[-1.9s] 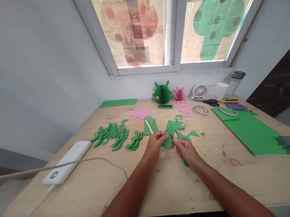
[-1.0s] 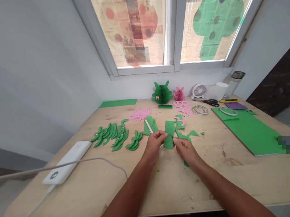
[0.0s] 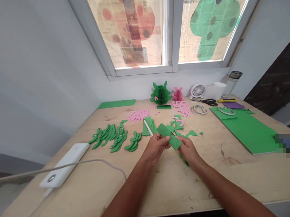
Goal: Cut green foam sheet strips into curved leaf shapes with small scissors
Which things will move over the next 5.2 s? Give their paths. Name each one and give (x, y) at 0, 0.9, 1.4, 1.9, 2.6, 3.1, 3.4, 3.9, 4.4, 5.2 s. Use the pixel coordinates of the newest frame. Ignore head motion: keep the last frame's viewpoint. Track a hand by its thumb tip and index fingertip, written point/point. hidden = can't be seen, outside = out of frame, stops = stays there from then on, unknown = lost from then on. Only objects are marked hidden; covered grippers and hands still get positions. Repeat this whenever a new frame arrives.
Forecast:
left hand: (171, 137)/(170, 136) (170, 135)/(169, 143) (172, 138)/(170, 138) (173, 138)/(173, 139) (172, 137)/(169, 139) stops

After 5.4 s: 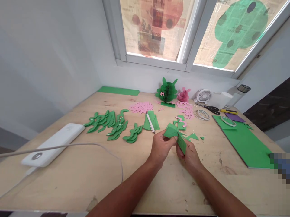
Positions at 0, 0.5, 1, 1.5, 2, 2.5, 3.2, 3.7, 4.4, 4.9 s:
green foam strip with traced curves: (176, 134) (176, 136) (177, 137) (177, 137) (177, 137) (176, 138) (175, 139) stops
right hand: (179, 140)/(182, 153) (179, 139)/(175, 148) (178, 140)/(175, 148) (177, 140)/(174, 147) (177, 141)/(175, 148) (177, 140)/(179, 152) (179, 138)/(175, 149) (177, 139)/(177, 150) (178, 139)/(179, 150) (178, 139)/(181, 151)

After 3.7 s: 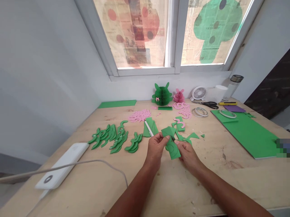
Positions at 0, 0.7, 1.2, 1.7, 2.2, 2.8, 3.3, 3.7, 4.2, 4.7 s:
left hand: (171, 136)/(171, 137) (172, 137)/(171, 138) (171, 137)/(169, 139) (172, 137)/(169, 140) (172, 137)/(170, 140) (171, 137)/(168, 142) stops

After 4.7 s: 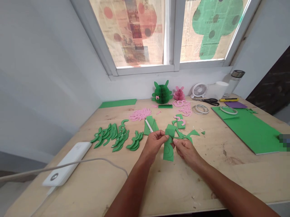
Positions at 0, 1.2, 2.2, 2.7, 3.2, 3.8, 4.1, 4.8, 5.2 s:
green foam strip with traced curves: (169, 143) (169, 143) (171, 143) (173, 144) (172, 145) (175, 144) stops
right hand: (173, 139)/(173, 150) (173, 139)/(173, 150) (174, 138)/(179, 149) (175, 139)/(179, 149) (175, 138)/(177, 150) (175, 139)/(174, 150) stops

